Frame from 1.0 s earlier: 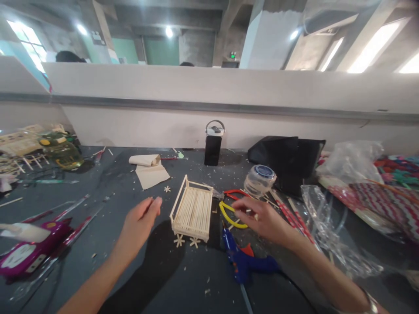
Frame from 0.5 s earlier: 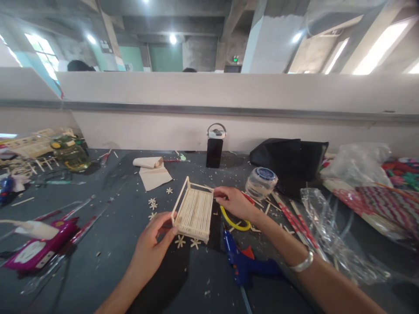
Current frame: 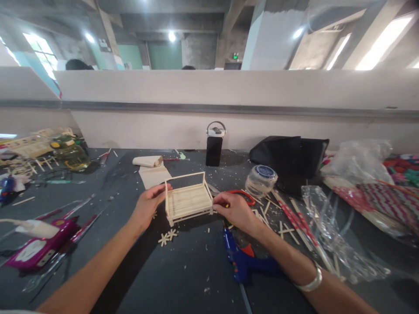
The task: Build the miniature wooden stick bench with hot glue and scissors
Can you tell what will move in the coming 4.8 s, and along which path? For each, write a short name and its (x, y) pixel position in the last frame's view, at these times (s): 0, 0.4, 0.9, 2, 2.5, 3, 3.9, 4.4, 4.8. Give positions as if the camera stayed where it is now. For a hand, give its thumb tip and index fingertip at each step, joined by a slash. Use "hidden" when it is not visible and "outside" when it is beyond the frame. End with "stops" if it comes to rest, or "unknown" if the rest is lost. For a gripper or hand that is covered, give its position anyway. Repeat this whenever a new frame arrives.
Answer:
left hand: (170, 192)/(171, 187) (171, 189)/(172, 185) (169, 187)/(170, 183) (174, 181)/(175, 184) (173, 183)/(175, 184) (189, 205)/(193, 201) (210, 207)/(212, 208) stops
right hand: (215, 206)/(213, 205) (216, 209)/(216, 211) (222, 196)/(225, 204) (223, 192)/(226, 206) (218, 206)/(214, 208) (222, 205)/(218, 207) (218, 199)/(219, 203) (214, 202)/(217, 199) (214, 202)/(217, 207)

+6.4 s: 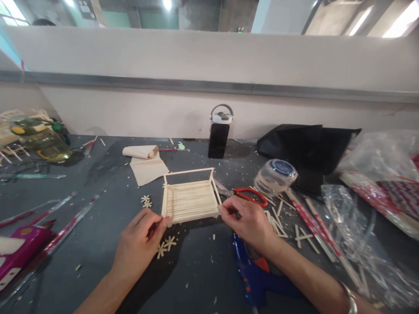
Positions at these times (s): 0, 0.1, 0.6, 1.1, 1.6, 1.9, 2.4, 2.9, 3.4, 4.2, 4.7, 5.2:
miniature wooden stick bench: (191, 198) (191, 198) (191, 198) (191, 198) (191, 198) (191, 198) (191, 198) (190, 199) (191, 200) (190, 199) (189, 198) (171, 177)
left hand: (168, 218)/(162, 229) (168, 218)/(162, 229) (167, 219)/(161, 230) (167, 219)/(161, 228) (168, 219)/(162, 228) (167, 219)/(161, 229) (147, 202)/(145, 215) (167, 190)/(168, 178) (171, 187)/(172, 184) (171, 187)/(172, 183) (172, 189)/(173, 186) (153, 178)/(154, 180)
right hand: (222, 206)/(225, 216) (223, 206)/(225, 216) (223, 206)/(225, 216) (222, 206)/(225, 216) (223, 211)/(225, 219) (236, 203)/(245, 213) (240, 187)/(237, 189) (217, 186)/(214, 182) (211, 180)/(207, 182) (211, 180)/(208, 184) (216, 179)/(216, 184) (215, 172)/(218, 185)

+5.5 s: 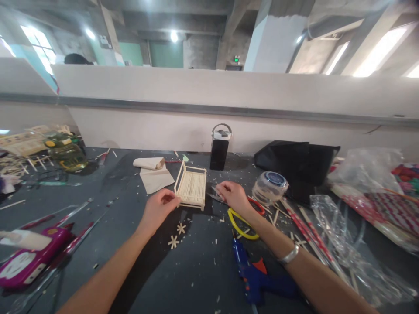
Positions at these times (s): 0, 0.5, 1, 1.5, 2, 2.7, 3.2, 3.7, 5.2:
miniature wooden stick bench: (191, 186) (191, 186) (189, 184) (181, 183) (179, 188) (172, 181) (182, 187) (174, 180) (180, 180)
left hand: (179, 199)/(176, 199) (181, 203)/(181, 187) (181, 200)/(182, 192) (167, 193)/(168, 188) (158, 194)/(159, 190) (149, 194)/(151, 188) (156, 199)/(157, 192) (149, 195)/(149, 190) (173, 199)/(170, 195)
right hand: (218, 186)/(217, 192) (205, 179)/(203, 178) (210, 167)/(210, 166) (201, 182)/(200, 177) (202, 186)/(204, 187) (237, 173)/(243, 187) (210, 195)/(207, 192) (216, 187)/(217, 191) (200, 201)/(211, 210)

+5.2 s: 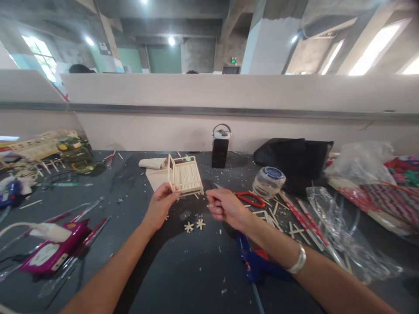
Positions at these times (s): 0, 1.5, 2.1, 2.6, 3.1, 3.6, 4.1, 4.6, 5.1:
small wooden stick star: (189, 227) hidden hidden hidden hidden (197, 228) (200, 236) hidden hidden
left hand: (180, 194)/(177, 190) (210, 218)/(212, 210) (200, 224)/(210, 213) (211, 220)/(215, 215) (209, 214)/(211, 203) (195, 200)/(205, 196) (201, 205)/(206, 199) (208, 225)/(212, 218) (189, 204)/(189, 204)
right hand: (204, 195)/(215, 202) (218, 205)/(219, 209) (218, 195)/(220, 202) (223, 190)/(226, 195) (207, 221)/(203, 211) (225, 187)/(230, 196) (204, 225)/(202, 221) (245, 172)/(252, 181) (298, 146)/(309, 162)

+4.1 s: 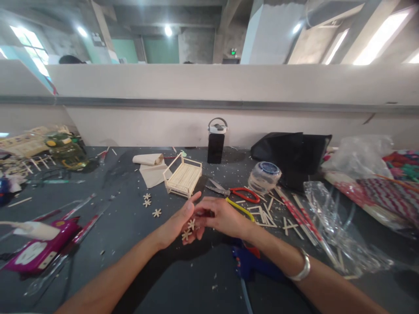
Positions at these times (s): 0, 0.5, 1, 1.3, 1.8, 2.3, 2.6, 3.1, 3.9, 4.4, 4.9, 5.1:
short wooden stick offcut: hidden hidden hidden hidden hidden hidden hidden (192, 198) (185, 207) (181, 213) (184, 225) (184, 225)
left hand: (192, 202)/(200, 195) (200, 221)/(204, 214) (181, 201)/(182, 201) (164, 191)/(161, 196) (174, 197)/(169, 204) (181, 201)/(178, 209) (181, 200)/(187, 200) (183, 202)/(187, 199) (181, 200)/(178, 212) (170, 186)/(192, 195) (184, 206)/(192, 194) (184, 220)/(198, 192)
right hand: (196, 222)/(193, 217) (237, 167)/(244, 177) (293, 140)/(303, 156) (266, 153)/(273, 163) (189, 222)/(188, 221) (212, 217)/(211, 209) (215, 212)/(211, 215) (189, 200)/(188, 196) (188, 180)/(185, 176) (207, 212)/(201, 204) (205, 192)/(209, 197) (195, 202)/(195, 208)

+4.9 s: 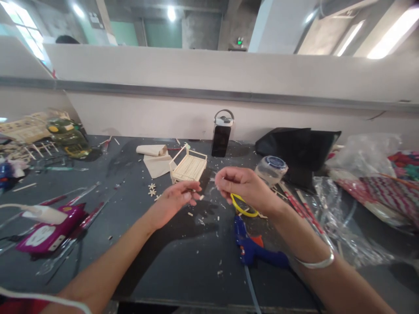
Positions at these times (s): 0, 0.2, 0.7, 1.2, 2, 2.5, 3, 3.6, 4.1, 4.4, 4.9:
miniature wooden stick bench: (188, 167) (188, 167) (188, 167) (188, 167) (188, 167) (188, 167) (188, 168) (187, 172) (186, 174) (184, 177) (183, 181)
left hand: (192, 196)/(200, 185) (194, 208)/(206, 183) (175, 184)/(176, 194) (104, 181)/(102, 183) (128, 176)/(134, 170) (167, 166)/(169, 161) (175, 176)/(176, 167) (169, 169)/(170, 166) (168, 167)/(169, 166) (170, 168)/(171, 167) (171, 168)/(173, 168)
right hand: (215, 182)/(218, 187) (205, 191)/(205, 197) (220, 180)/(219, 182) (240, 154)/(238, 161) (237, 163)/(232, 161) (229, 171)/(225, 170) (206, 159)/(206, 158) (207, 168)/(207, 171) (207, 176)/(206, 178) (205, 186)/(205, 189) (204, 191)/(206, 194)

